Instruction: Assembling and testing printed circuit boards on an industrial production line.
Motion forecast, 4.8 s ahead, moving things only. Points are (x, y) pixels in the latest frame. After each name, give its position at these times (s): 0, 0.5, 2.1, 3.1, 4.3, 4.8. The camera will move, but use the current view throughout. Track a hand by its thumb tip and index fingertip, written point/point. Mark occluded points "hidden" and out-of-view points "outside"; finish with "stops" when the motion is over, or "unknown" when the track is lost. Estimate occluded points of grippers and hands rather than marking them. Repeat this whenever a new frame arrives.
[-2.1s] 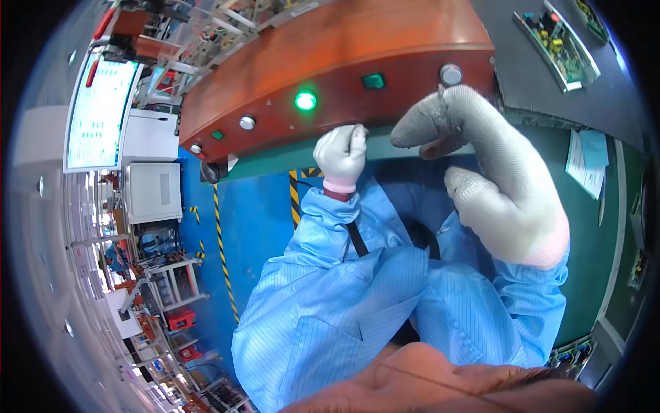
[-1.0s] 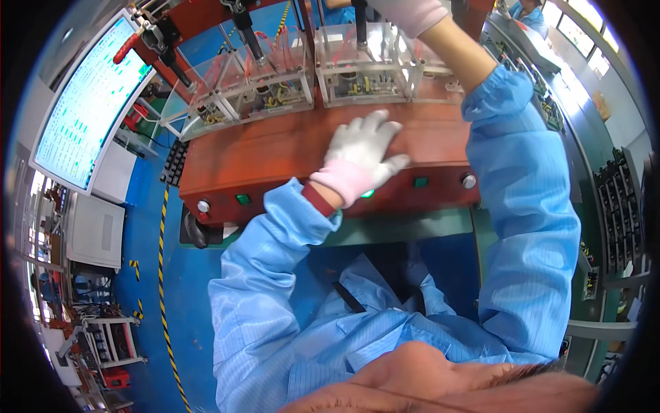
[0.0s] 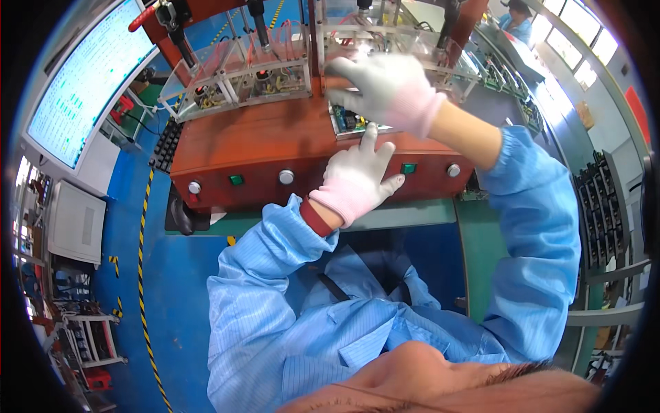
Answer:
green circuit board in metal frame: (356, 117) (389, 119) hidden hidden hidden hidden
green circuit board in metal frame: (511, 147) (511, 147) (384, 135) (358, 82) stops
left hand: (389, 178)/(378, 151) (416, 243)/(418, 220) (383, 207)/(389, 163) (368, 132)/(362, 97) stops
right hand: (339, 85)/(339, 60) (405, 125)/(414, 99) (420, 125)/(417, 118) unknown

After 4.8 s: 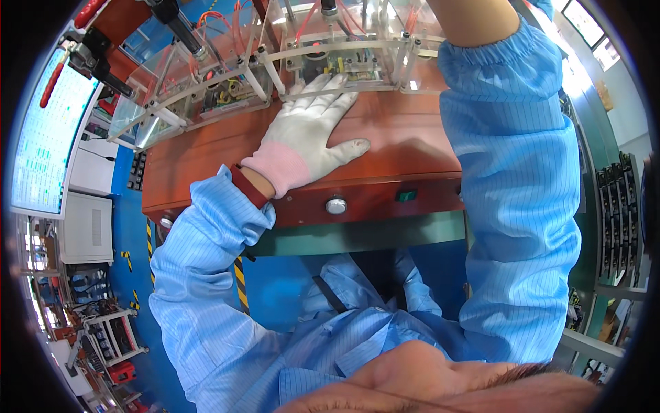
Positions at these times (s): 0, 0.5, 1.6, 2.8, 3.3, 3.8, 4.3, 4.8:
left hand: (358, 140)/(348, 92) (358, 140)/(347, 91) (366, 163)/(371, 120) (335, 221)/(329, 222) (328, 214)/(323, 221) stops

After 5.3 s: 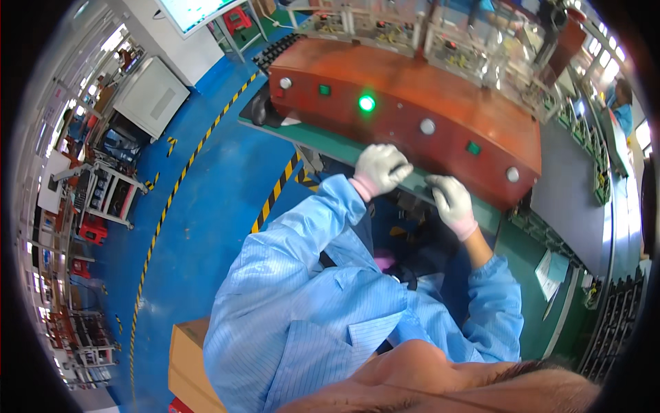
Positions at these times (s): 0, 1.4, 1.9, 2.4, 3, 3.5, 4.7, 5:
green circuit board in metal frame: (390, 34) (398, 41) (391, 66) (539, 247) (532, 322) stops
left hand: (410, 167)/(401, 165) (394, 80)/(394, 62) (395, 126)/(395, 105) (417, 253)/(417, 251) (399, 258)/(396, 258) (367, 298)/(364, 288) (381, 256)/(377, 254) (392, 237)/(390, 233)
right hand: (436, 191)/(429, 180) outside (371, 64)/(387, 55) (545, 239)/(558, 232) (488, 296)/(499, 277) (471, 287)/(475, 273) (468, 151)/(489, 132) (476, 147)/(489, 133)

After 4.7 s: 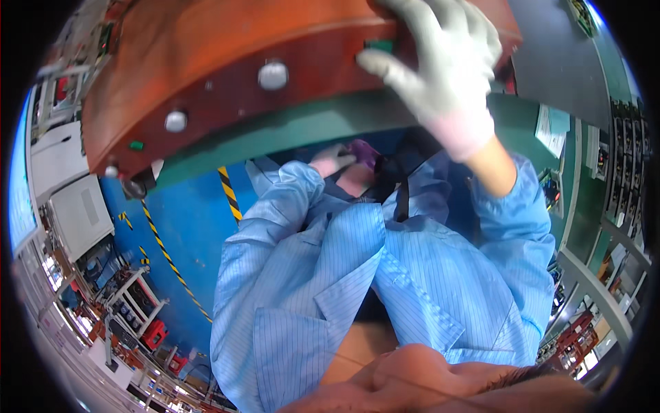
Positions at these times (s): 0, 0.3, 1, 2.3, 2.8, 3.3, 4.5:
green circuit board in metal frame: hidden hidden (615, 223) (590, 179) (582, 172) (625, 126) (551, 47)
left hand: (351, 169)/(345, 166) (347, 151)/(341, 145) (366, 117)/(362, 111) (348, 114)/(344, 113) unknown
right hand: (366, 51)/outside (376, 26)/outside (373, 35)/outside (592, 165)/(584, 154) (585, 156)/(577, 148) (623, 135)/(611, 130) (578, 65)/(579, 69)

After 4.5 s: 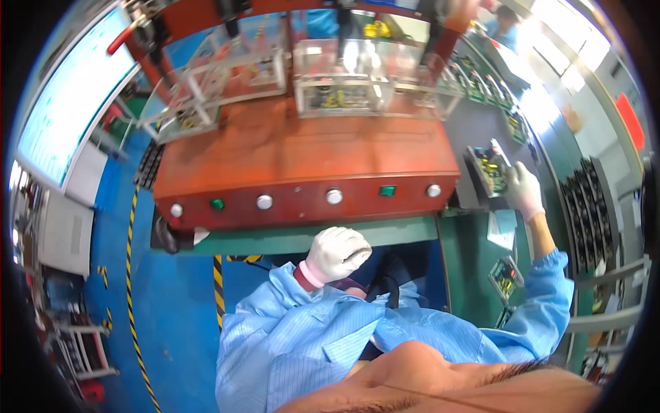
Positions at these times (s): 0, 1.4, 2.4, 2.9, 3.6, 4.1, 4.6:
green circuit board in metal frame: (505, 277) (505, 277) (505, 277) (505, 277) (505, 277) (505, 277) (540, 282)
green circuit board in metal frame: (489, 170) (248, 123) (250, 104) (256, 105) hidden hidden hidden
left hand: (361, 251)/(361, 245) (279, 175)/(260, 139) (271, 155)/(263, 125) (269, 157)/(264, 125) (312, 207)/(315, 172) (430, 249)/(437, 265) (438, 249)/(447, 254)
right hand: (509, 173)/(512, 175) (291, 158)/(272, 140) unknown

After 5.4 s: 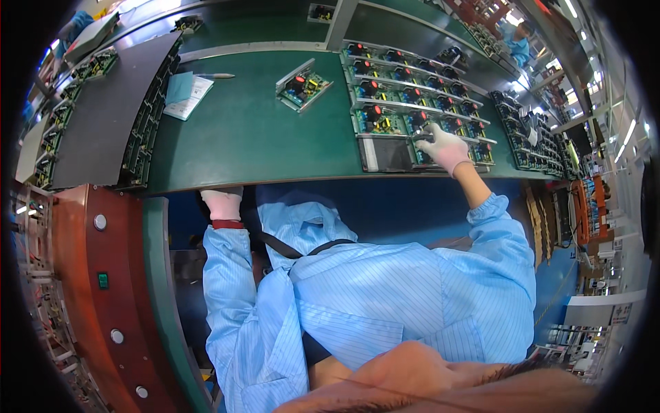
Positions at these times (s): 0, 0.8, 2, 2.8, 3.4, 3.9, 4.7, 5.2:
green circuit board in metal frame: (303, 87) (292, 99) (384, 152) stops
left hand: (207, 171)/(212, 163) (215, 170)/(217, 162) (205, 164)/(216, 151) (204, 170)/(214, 157) (203, 170)/(214, 157) (205, 169)/(215, 156) (205, 164)/(217, 151) (200, 162)/(214, 150)
right hand: (418, 144)/(431, 133) (284, 96)/(296, 77) (373, 142)/(385, 120) unknown

